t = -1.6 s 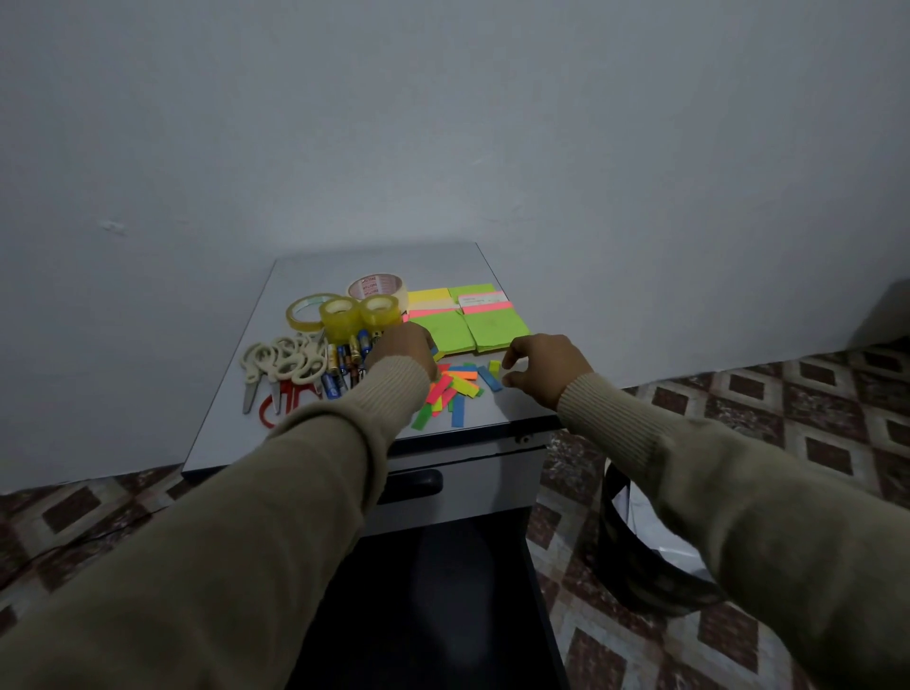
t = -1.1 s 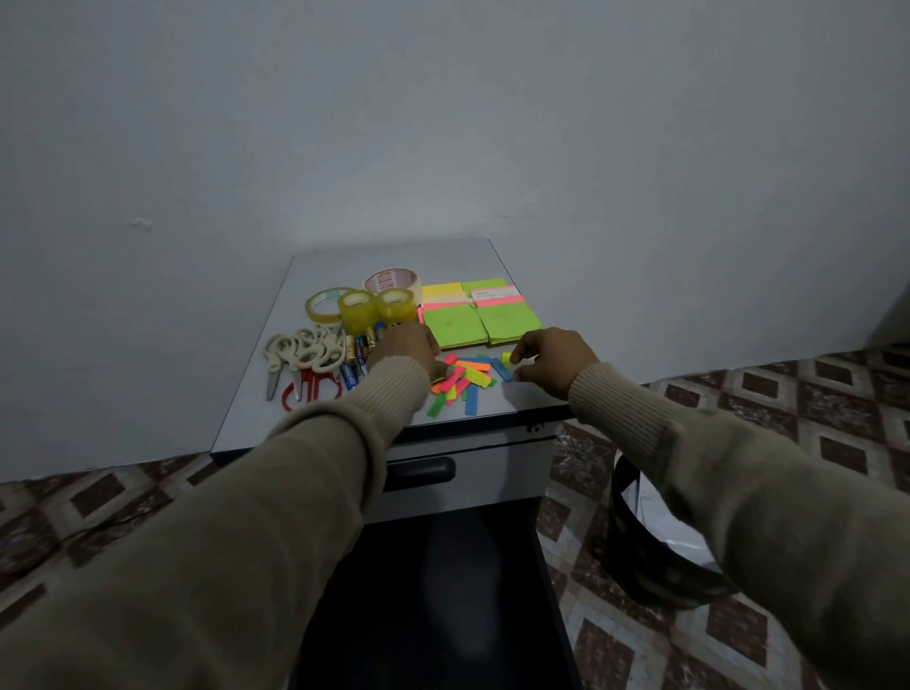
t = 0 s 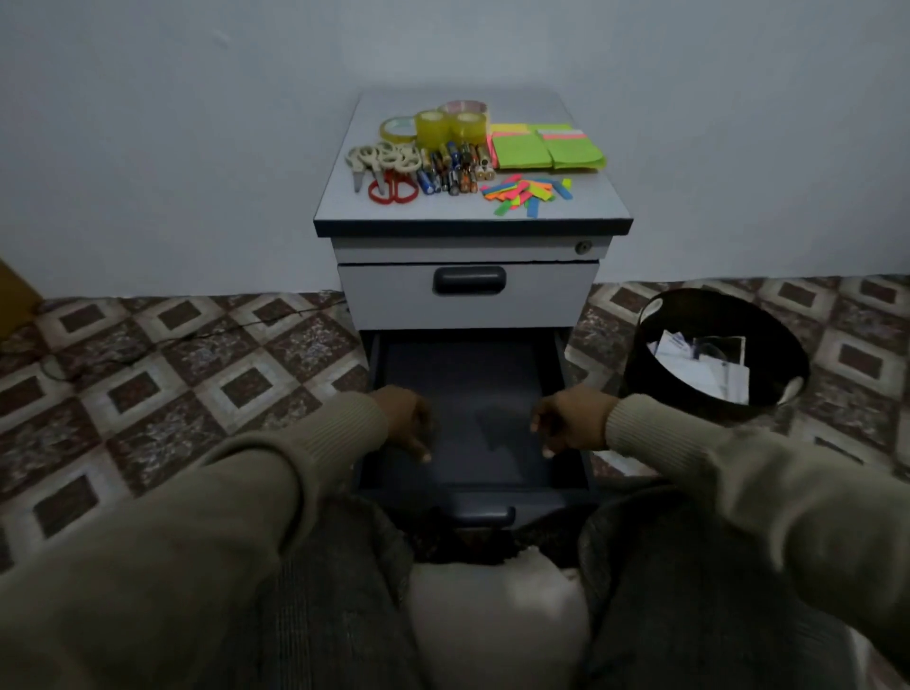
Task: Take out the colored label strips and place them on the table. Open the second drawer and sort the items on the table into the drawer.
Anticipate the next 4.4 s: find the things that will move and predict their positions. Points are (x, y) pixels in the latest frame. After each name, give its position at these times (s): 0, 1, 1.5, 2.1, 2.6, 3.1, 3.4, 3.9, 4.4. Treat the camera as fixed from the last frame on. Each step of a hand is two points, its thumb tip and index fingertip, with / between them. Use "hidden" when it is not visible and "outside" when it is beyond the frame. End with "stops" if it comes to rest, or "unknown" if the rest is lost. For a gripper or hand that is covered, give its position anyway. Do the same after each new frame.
empty gray drawer with black interior: (476, 427) (475, 433) (478, 433) (472, 400) (467, 365) (464, 342) (449, 327) stops
gray drawer with cardboard dividers: (469, 296) (469, 296) (469, 296) (469, 296) (469, 296) (469, 296) (469, 296) (469, 303) (471, 315)
left hand: (432, 456)/(427, 423) (394, 505)/(385, 485) (400, 495)/(388, 476) (401, 418)/(391, 404) (393, 364)/(374, 370) (378, 347)/(384, 348) (382, 347)/(386, 341) (383, 359)/(390, 343) (396, 326)/(390, 339)
right hand: (542, 451)/(535, 427) (557, 503)/(550, 480) (561, 487)/(557, 471) (549, 416)/(543, 406) (542, 357)/(544, 355) (528, 337)/(523, 339) (494, 295)/(482, 293) (493, 285)/(481, 289) (478, 307)/(470, 297)

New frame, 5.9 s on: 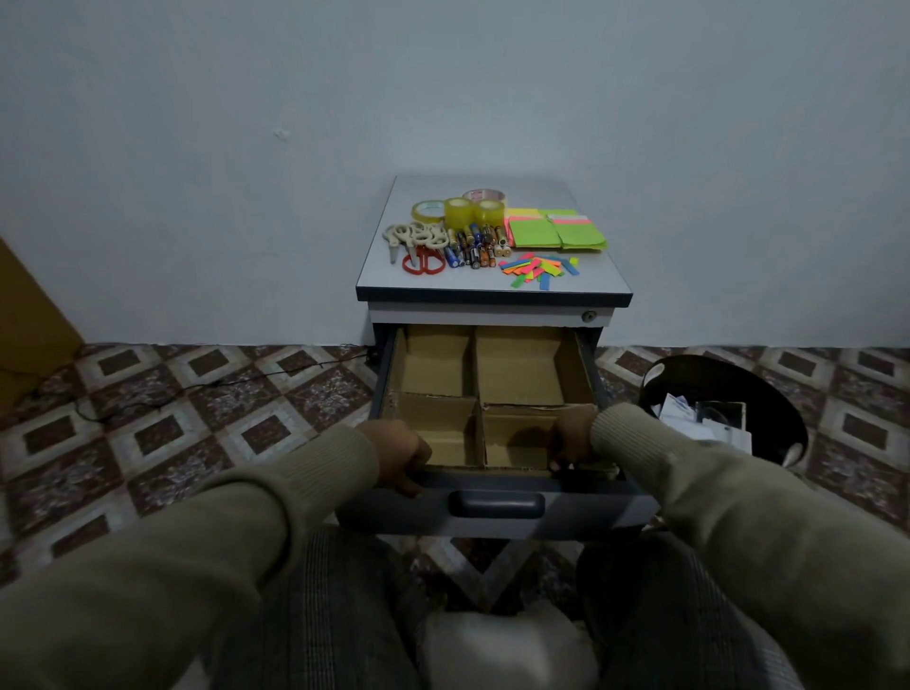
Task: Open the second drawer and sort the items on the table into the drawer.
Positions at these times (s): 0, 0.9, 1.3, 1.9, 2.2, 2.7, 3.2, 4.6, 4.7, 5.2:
gray drawer with cardboard dividers: (488, 427) (488, 436) (493, 458) stops
small yellow tape roll: (458, 205) (458, 205) (458, 205) (458, 205) (458, 205) (462, 208) (461, 198) (380, 343) (375, 352) (381, 356)
small yellow tape roll: (489, 208) (489, 208) (489, 208) (489, 208) (489, 208) (486, 209) (490, 201) (448, 390) (449, 392) (451, 400)
left hand: (418, 491)/(408, 475) (420, 514)/(410, 491) (457, 432)/(441, 421) (459, 263)/(449, 259) (457, 217)/(453, 206) (467, 226)/(463, 188) (464, 211)/(459, 175) (383, 362)/(383, 326) (379, 369)/(380, 332) (387, 375)/(386, 337)
right hand: (547, 467)/(553, 460) (556, 487)/(557, 473) (534, 439)/(532, 431) (514, 251)/(514, 254) (507, 214)/(506, 214) (484, 224)/(481, 187) (486, 213)/(491, 175) (461, 390)/(442, 371) unknown

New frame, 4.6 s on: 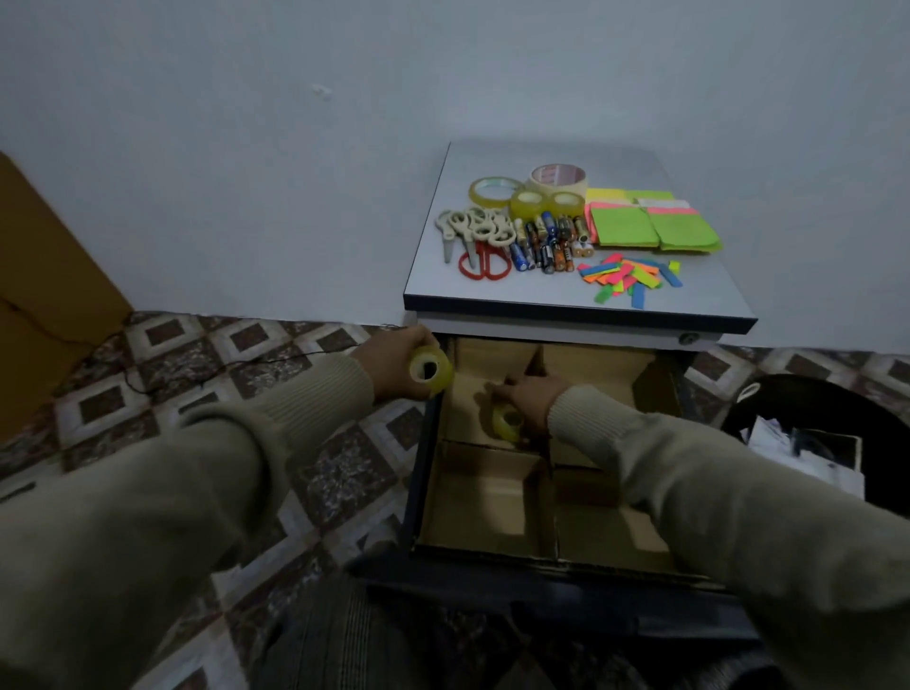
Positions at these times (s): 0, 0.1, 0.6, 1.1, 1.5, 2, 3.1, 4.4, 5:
small yellow tape roll: (429, 371) (424, 381) (430, 385) (448, 382) (475, 413) (475, 437) stops
small yellow tape roll: (505, 420) (505, 422) (508, 432) (510, 443) stops
small yellow tape roll: (566, 203) (566, 203) (566, 203) (566, 203) (566, 203) (566, 203) (566, 203) (563, 207) (577, 183)
left hand: (432, 392)/(433, 344) (427, 399)/(429, 350) (435, 405)/(436, 355) (450, 400)/(452, 349) (460, 415)/(480, 384) (473, 428)/(482, 410) (507, 295)/(510, 280) (514, 203)/(524, 194) (510, 202)/(518, 185)

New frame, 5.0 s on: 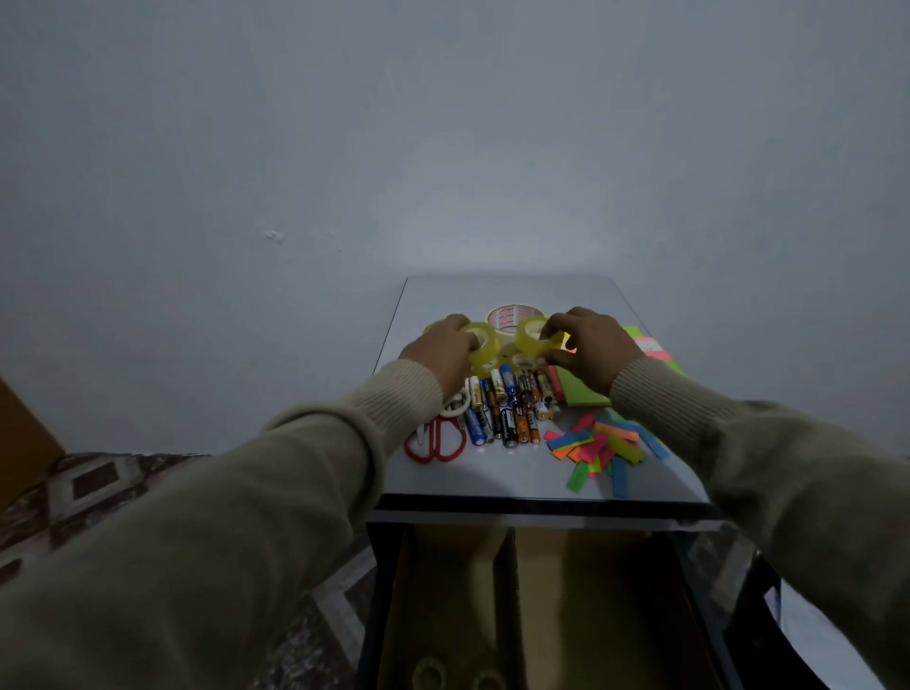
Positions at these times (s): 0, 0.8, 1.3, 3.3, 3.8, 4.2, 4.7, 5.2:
small yellow tape roll: (479, 341) (448, 526) (392, 614) (407, 613) (442, 682) (441, 682) (440, 682) outside
small yellow tape roll: (537, 336) (530, 533) (490, 631) (482, 676) outside stops
left hand: (463, 360)/(472, 337) (440, 551)/(439, 515) (393, 637)/(407, 528) (408, 633)/(421, 550) (439, 655)/(442, 605) unknown
right hand: (538, 356)/(543, 336) (528, 572)/(528, 505) (501, 668)/(464, 569) (498, 686)/(485, 651) (587, 642)/(550, 604) (576, 638)/(543, 601) (573, 639)/(541, 599) (574, 557)/(543, 520)

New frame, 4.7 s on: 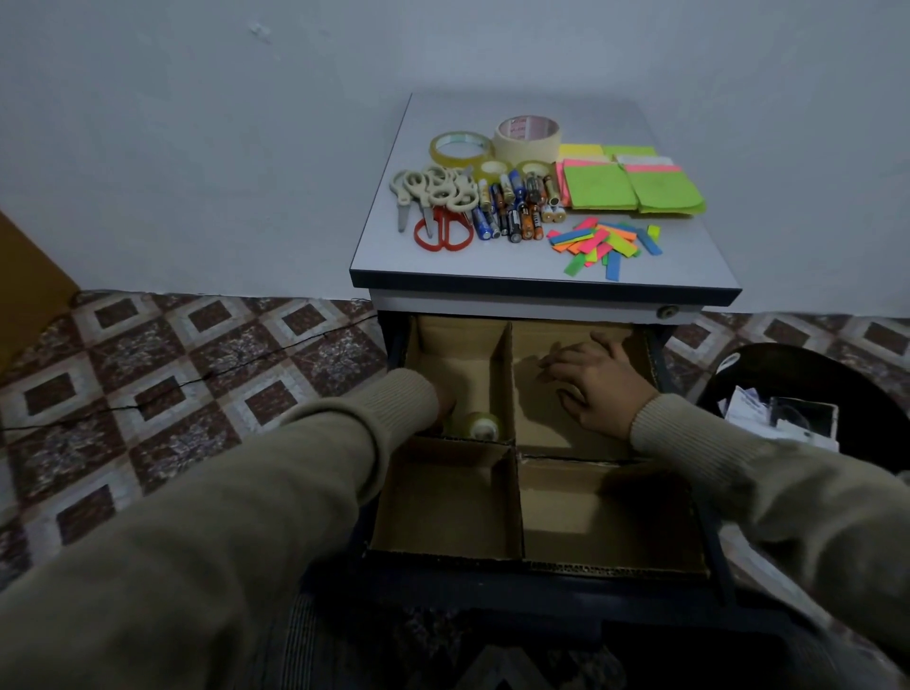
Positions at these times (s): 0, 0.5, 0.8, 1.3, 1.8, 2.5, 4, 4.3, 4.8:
small yellow tape roll: (493, 171) (493, 171) (493, 171) (493, 171) (496, 177) (493, 129) (417, 330) (401, 349) (394, 347)
small yellow tape roll: (533, 171) (533, 171) (533, 171) (533, 171) (534, 175) (541, 144) (493, 375) (482, 404) (482, 416)
left hand: (434, 430)/(438, 408) (448, 312)/(453, 320) (456, 233)/(454, 239) (450, 175)/(477, 164) (470, 170)/(499, 165) (472, 149)/(489, 112) (421, 357)/(422, 284) (400, 376)/(402, 310) (399, 370)/(399, 315)
right hand: (554, 388)/(530, 366) (563, 318)/(539, 294) (563, 235)/(544, 215) (570, 161)/(542, 152) (564, 173)/(539, 174) (567, 159)/(542, 123) (490, 401)/(478, 340) (492, 422)/(468, 371) (501, 425)/(466, 393)

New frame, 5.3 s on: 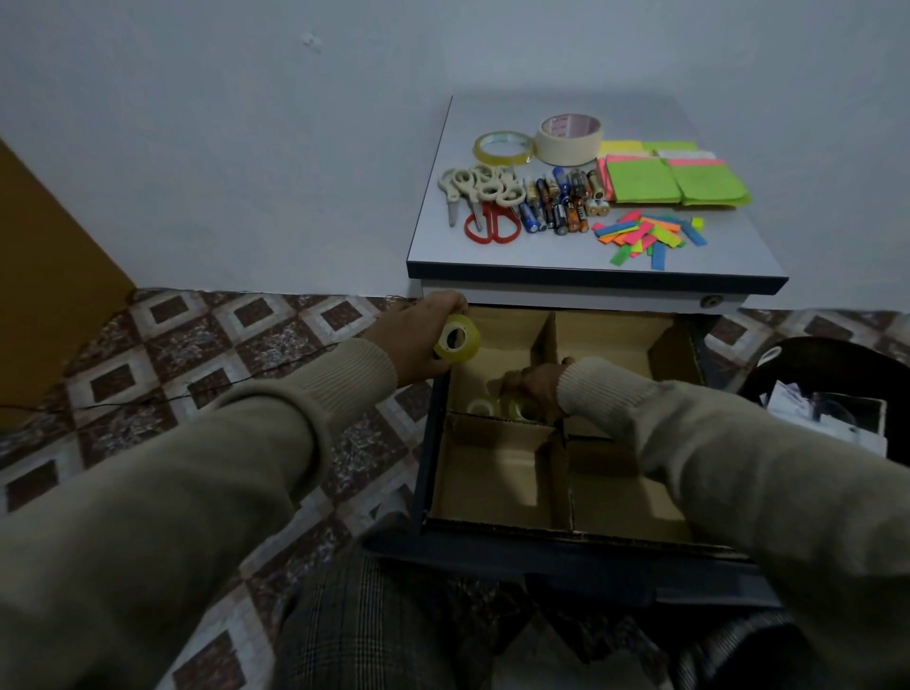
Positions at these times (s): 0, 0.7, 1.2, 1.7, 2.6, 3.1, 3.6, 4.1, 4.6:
small yellow tape roll: (456, 339) (480, 354) (484, 397) (486, 403) (479, 400) stops
thin wide yellow tape ring: (505, 148) (505, 148) (505, 148) (505, 148) (505, 148) (505, 148) (506, 149) (505, 110) (500, 140)
cream masking tape roll: (569, 139) (569, 139) (569, 139) (569, 139) (569, 139) (569, 139) (565, 139) (587, 89) (597, 119)
left hand: (458, 360)/(464, 308) (481, 367)/(493, 311) (476, 393)/(485, 370) (478, 401)/(486, 380) (525, 201)/(513, 203) (499, 137)/(504, 140) (482, 154)/(490, 155) (484, 115)/(485, 114) (471, 142)/(473, 142)
right hand: (541, 412)/(504, 384) (557, 381)/(534, 344) (611, 372)/(592, 332) (606, 375)/(588, 332) (603, 221)/(590, 190) (604, 151)/(592, 129) (586, 143)/(574, 130) (617, 99)/(604, 93) (638, 134)/(620, 124)

